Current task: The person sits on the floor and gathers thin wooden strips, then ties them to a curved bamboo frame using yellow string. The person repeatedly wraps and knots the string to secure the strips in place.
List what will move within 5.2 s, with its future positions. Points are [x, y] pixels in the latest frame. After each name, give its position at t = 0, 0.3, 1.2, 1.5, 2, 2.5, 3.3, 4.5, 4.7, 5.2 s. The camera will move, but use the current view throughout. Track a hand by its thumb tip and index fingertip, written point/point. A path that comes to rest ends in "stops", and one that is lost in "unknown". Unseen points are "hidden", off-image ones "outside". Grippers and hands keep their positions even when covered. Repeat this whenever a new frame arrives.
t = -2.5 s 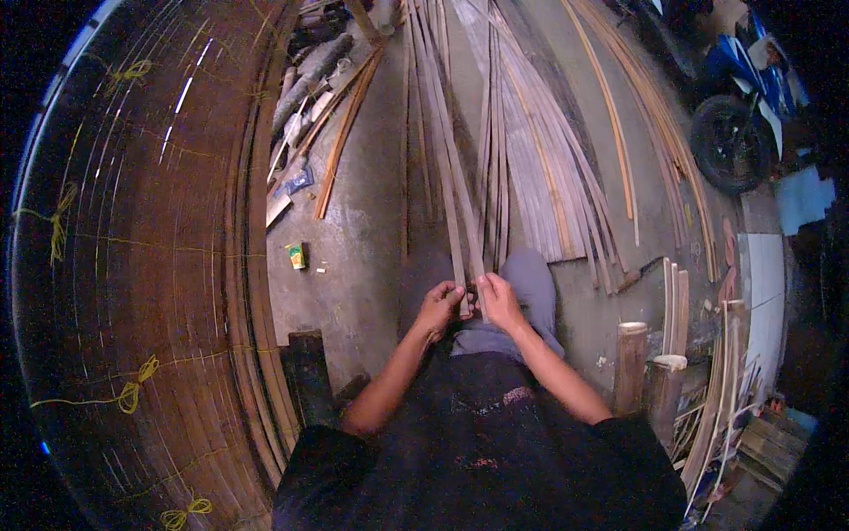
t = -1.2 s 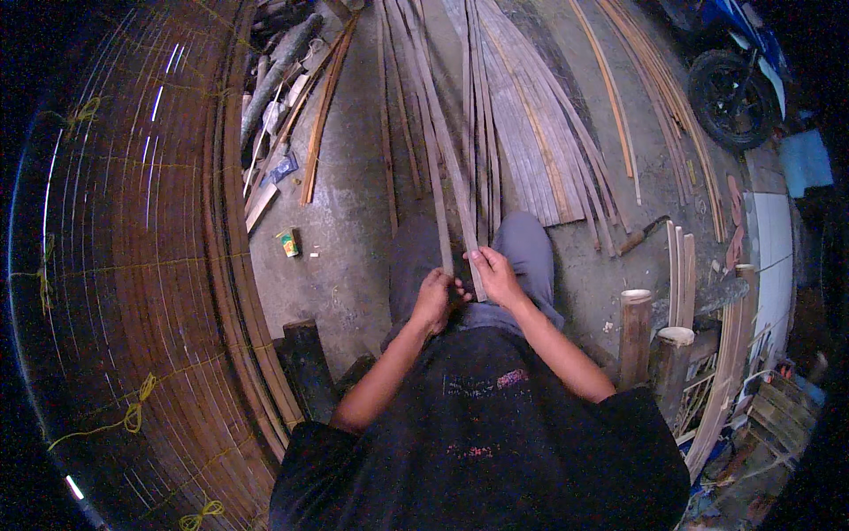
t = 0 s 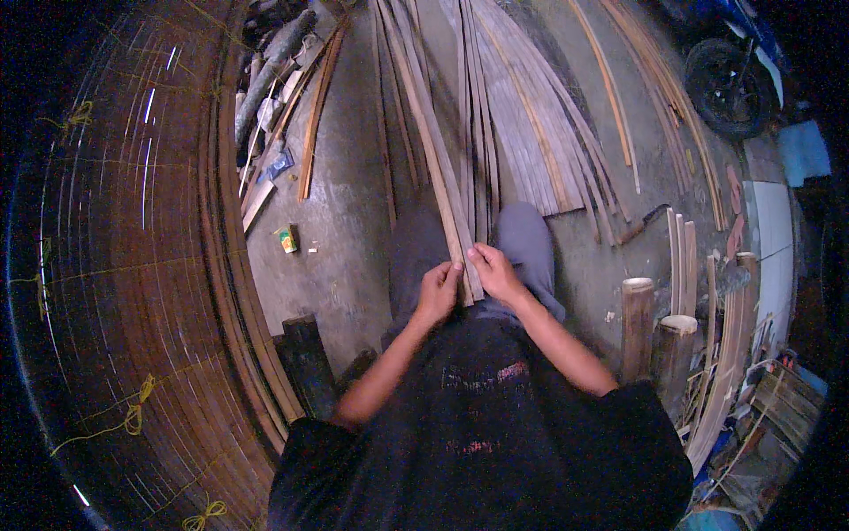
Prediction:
bunch of long grey bamboo strips: [432, 139] [436, 156] [436, 154] [428, 148] [420, 132] [417, 110] [430, 84] [430, 101] [428, 100] [430, 108]
long tan bamboo strip: hidden hidden hidden hidden hidden hidden [538, 67] [441, 107] [438, 105] [438, 121]
left hand: [459, 265]/[463, 273] [458, 263]/[462, 276] [465, 270]/[464, 278] [460, 280]/[462, 283] [454, 284]/[461, 293] [455, 285]/[460, 295] [461, 227]/[458, 232] [476, 253]/[478, 250] [472, 251]/[476, 249] [446, 226]/[467, 231]
right hand: [470, 250]/[470, 255] [469, 251]/[468, 252] [466, 257]/[466, 260] [456, 202]/[450, 203] [436, 160]/[442, 164] [436, 161]/[443, 170] [581, 157]/[588, 155] [466, 221]/[466, 210] [467, 222]/[467, 204] [458, 225]/[460, 204]

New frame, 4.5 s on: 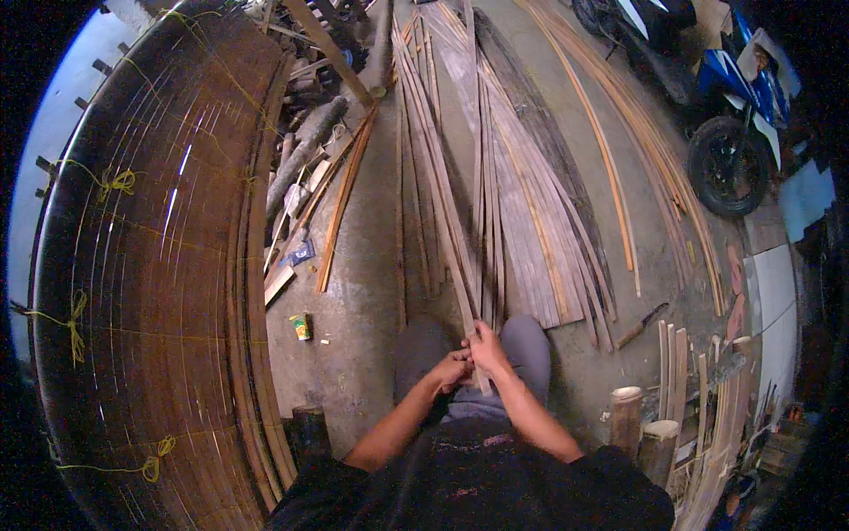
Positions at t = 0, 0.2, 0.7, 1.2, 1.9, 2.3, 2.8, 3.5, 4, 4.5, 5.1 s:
bunch of long grey bamboo strips: [444, 212] [442, 211] [443, 221] [446, 223] [441, 239] [444, 240] [448, 268] [447, 264] [440, 256] [443, 249] [444, 246]
long tan bamboo strip: [454, 219] [451, 217] [450, 234] [451, 236] hidden hidden hidden hidden [466, 240] stops
left hand: [477, 360]/[479, 356] [474, 357]/[478, 354] [451, 335]/[471, 339] [460, 342]/[464, 344] [466, 347]/[470, 348] [466, 346]/[469, 350] [464, 345]/[468, 350] [468, 347]/[471, 346] [463, 347]/[466, 344] [468, 349]/[469, 344] [472, 350]/[476, 345]
right hand: [470, 330]/[471, 319] [471, 332]/[473, 314] [462, 335]/[466, 315] [481, 331]/[485, 323] [477, 343]/[480, 336] [477, 346]/[478, 343] [475, 345]/[477, 339] [475, 345]/[477, 337] [488, 339]/[486, 341] [485, 347]/[486, 349] [487, 351]/[489, 349]

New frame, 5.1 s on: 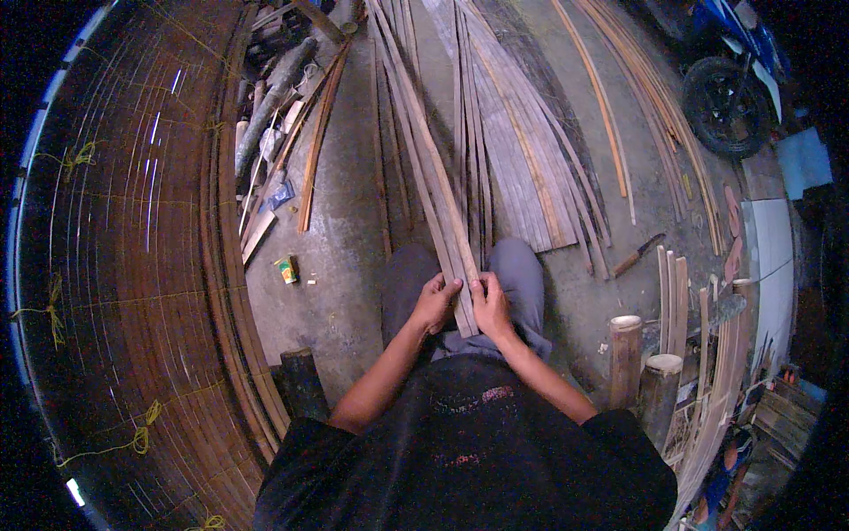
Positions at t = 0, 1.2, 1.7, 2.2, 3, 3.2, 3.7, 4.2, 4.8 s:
bunch of long grey bamboo strips: [424, 173] [425, 167] [423, 162] [420, 153] [421, 156] [425, 156] [423, 152] [430, 162] [419, 160]
long tan bamboo strip: [440, 166] [443, 162] [444, 157] [542, 117] [606, 146] [620, 164] [631, 157] [589, 24] [589, 24]
left hand: [460, 281]/[464, 275] [463, 281]/[466, 272] [462, 282]/[464, 274] [459, 284]/[460, 279] [458, 285]/[460, 281] [457, 284]/[458, 281] [457, 283]/[458, 278] [473, 287]/[475, 280] [463, 302]/[468, 294]
right hand: [476, 281]/[478, 279] [482, 288]/[485, 276] [478, 290]/[484, 280] [529, 267]/[537, 258] [590, 298]/[599, 298] [597, 322]/[612, 320] [600, 328]/[616, 327] [553, 280]/[563, 277] [465, 272]/[462, 275]

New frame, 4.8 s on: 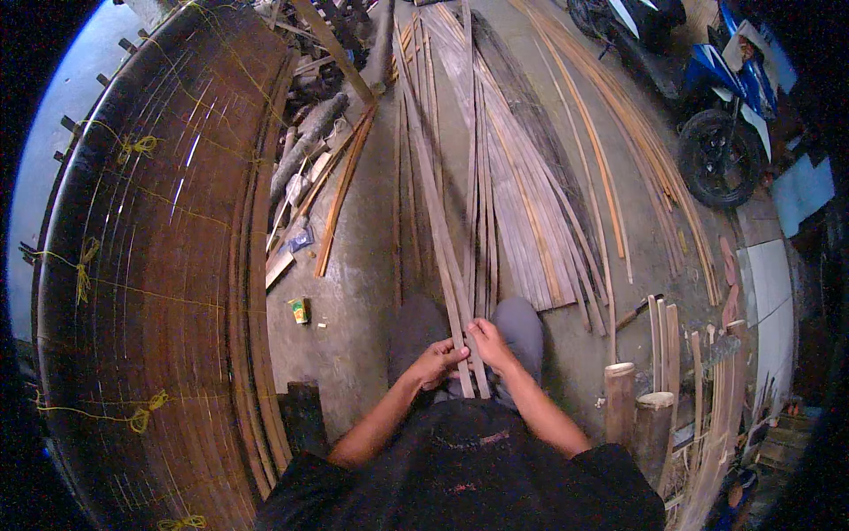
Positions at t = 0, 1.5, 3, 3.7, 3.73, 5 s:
bunch of long grey bamboo strips: [438, 219] [500, 154] [315, 38] [44, 176] [42, 199] [130, 81]
left hand: [468, 350]/[473, 344] [538, 254]/[536, 256] [302, 196]/[324, 215] unknown
right hand: [471, 324]/[468, 327] [573, 310]/[573, 315] [402, 282]/[399, 269] unknown

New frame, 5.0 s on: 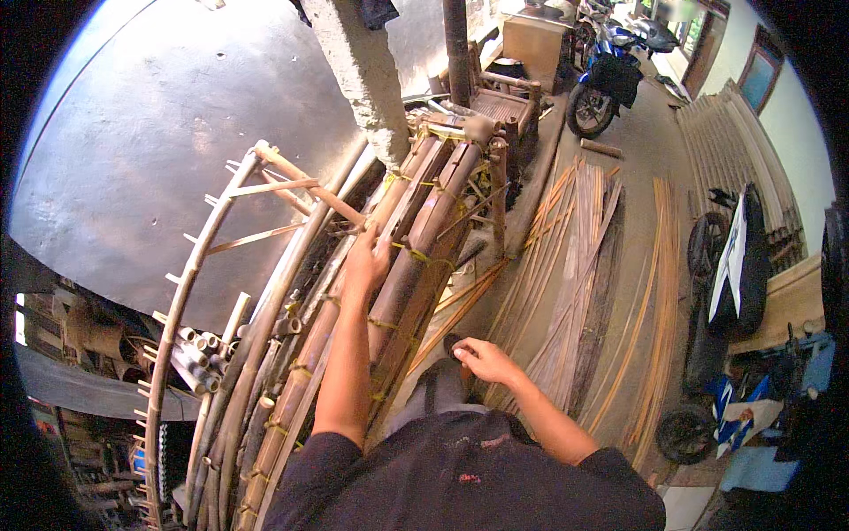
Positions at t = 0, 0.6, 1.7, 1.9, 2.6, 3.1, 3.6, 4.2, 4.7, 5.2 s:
bunch of long grey bamboo strips: [352, 292] [385, 262] [384, 286] [382, 278] [382, 271] [392, 239] [395, 221] [403, 200] [369, 247] [342, 330]
yellow string bundle: [397, 174] [397, 174] [397, 174] [379, 174] [481, 245] [481, 237] hidden hidden hidden hidden
yellow string bundle: hidden [463, 216] [374, 207] [390, 195] [390, 195] [383, 180] [383, 192] stops
yellow string bundle: hidden hidden hidden hidden hidden hidden [451, 115] [413, 137] stops
yellow string bundle: hidden hidden hidden hidden hidden hidden [460, 133] [493, 184] [487, 176] [487, 176]
left hand: [385, 240]/[375, 226] [413, 209]/[408, 212] [417, 206]/[410, 205] [421, 197]/[417, 201] [415, 187]/[415, 194] [385, 184]/[376, 193] [445, 165]/[438, 165] [441, 143]/[441, 150] [379, 159]/[373, 164] [394, 263]/[385, 262]
right hand: [458, 354]/[460, 351] [471, 253]/[472, 256] [395, 201]/[395, 204] [378, 173]/[386, 181] [477, 238]/[489, 244] [483, 225]/[481, 228] [459, 136]/[456, 140] [483, 169]/[492, 176] [467, 205]/[461, 197] [351, 267]/[352, 273]

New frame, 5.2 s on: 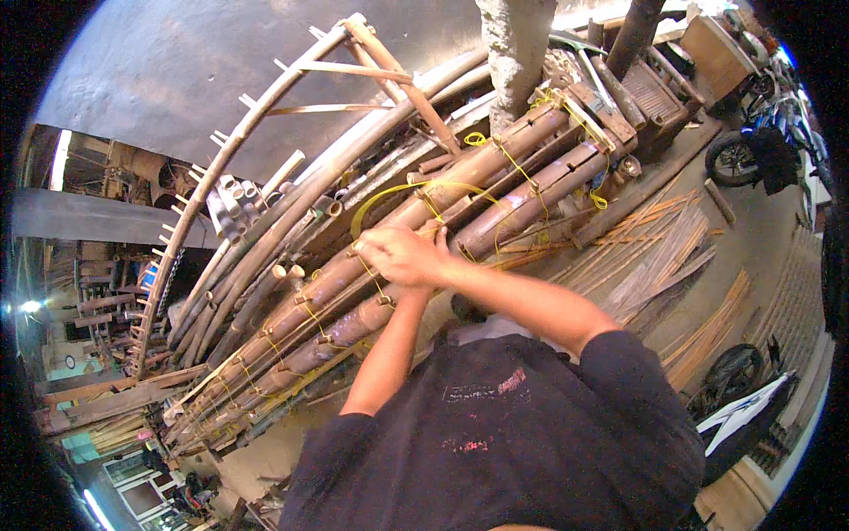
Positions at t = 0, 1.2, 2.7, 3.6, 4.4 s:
bunch of long grey bamboo strips: [352, 292] [345, 285] [345, 285] [295, 330] [281, 336]
long loose yellow string: [391, 192] [324, 184] [303, 188] stops
left hand: [443, 234]/[435, 225] [227, 187]/[227, 186] [339, 217]/[337, 212] [319, 308]/[324, 307] [281, 336]/[280, 329]
right hand: [381, 247]/[384, 245] [578, 306]/[564, 302] [384, 343]/[389, 335] [310, 360]/[325, 356] [314, 362]/[305, 368]

